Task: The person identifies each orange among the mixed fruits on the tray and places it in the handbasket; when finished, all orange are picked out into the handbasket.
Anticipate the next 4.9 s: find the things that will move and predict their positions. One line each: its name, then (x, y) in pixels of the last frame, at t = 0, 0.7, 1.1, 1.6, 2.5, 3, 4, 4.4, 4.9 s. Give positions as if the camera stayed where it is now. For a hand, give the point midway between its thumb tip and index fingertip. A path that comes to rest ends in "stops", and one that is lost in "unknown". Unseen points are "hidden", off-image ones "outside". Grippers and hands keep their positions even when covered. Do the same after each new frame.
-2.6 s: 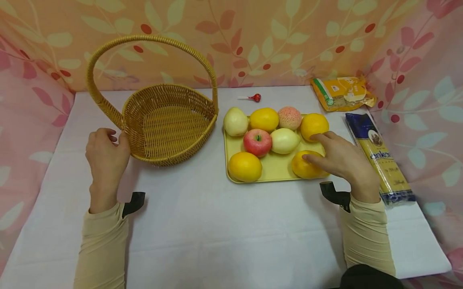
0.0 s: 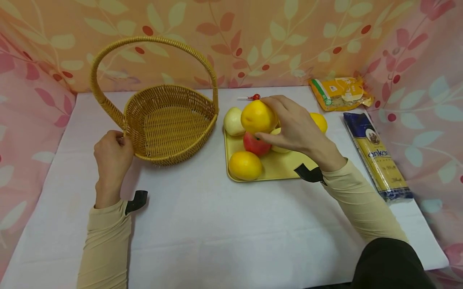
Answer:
orange: (259, 118) (220, 113) (194, 113) (188, 113) (193, 122) stops
right hand: (260, 119) (217, 113) (190, 112) (185, 112) (190, 121) (191, 120) (220, 114) (279, 106) (311, 106)

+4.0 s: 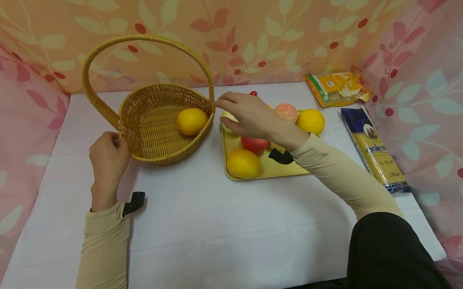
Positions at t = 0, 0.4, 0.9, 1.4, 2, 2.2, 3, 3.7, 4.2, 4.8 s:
orange: (311, 123) (311, 123) (311, 123) (311, 123) (309, 124) (309, 124) (288, 104) (235, 106) (202, 112) (171, 109)
right hand: (216, 113) (276, 103) (309, 103) (307, 111) (304, 118) (305, 118) (286, 101) (230, 107) (197, 113) (165, 114)

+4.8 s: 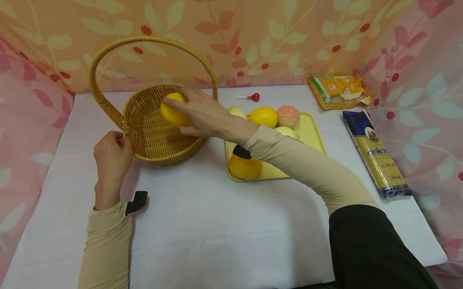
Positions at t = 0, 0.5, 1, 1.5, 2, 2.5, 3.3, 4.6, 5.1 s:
orange: (176, 109) (168, 127) (170, 135) (173, 140) (173, 140) stops
right hand: (169, 114) (163, 128) (164, 138) (167, 142) (168, 142) (177, 132) (247, 102) (257, 120) (256, 114)

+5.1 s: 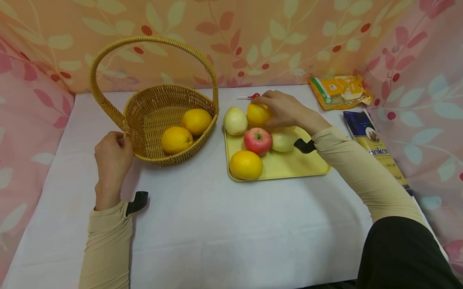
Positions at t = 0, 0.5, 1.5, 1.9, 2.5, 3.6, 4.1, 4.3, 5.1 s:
orange: (260, 113) (244, 112) (179, 111) (166, 109) (162, 107) (167, 117) stops
right hand: (256, 114) (240, 113) (175, 112) (160, 107) (154, 107) (159, 115) (163, 117) (164, 117) (200, 122)

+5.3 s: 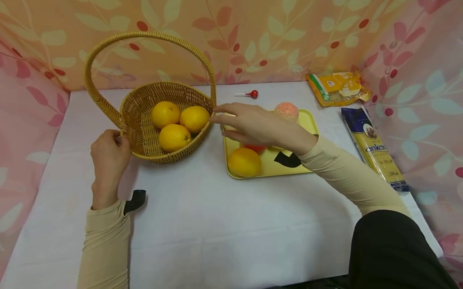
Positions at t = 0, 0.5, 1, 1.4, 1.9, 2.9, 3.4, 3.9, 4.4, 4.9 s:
orange: (245, 162) (245, 162) (245, 162) (241, 163) (241, 163) (204, 128) (165, 123) (143, 123) (138, 131) (142, 134)
right hand: (215, 129) (231, 157) (232, 168) (233, 168) (233, 169) (195, 132) (157, 123) (133, 124) (129, 133) (134, 133)

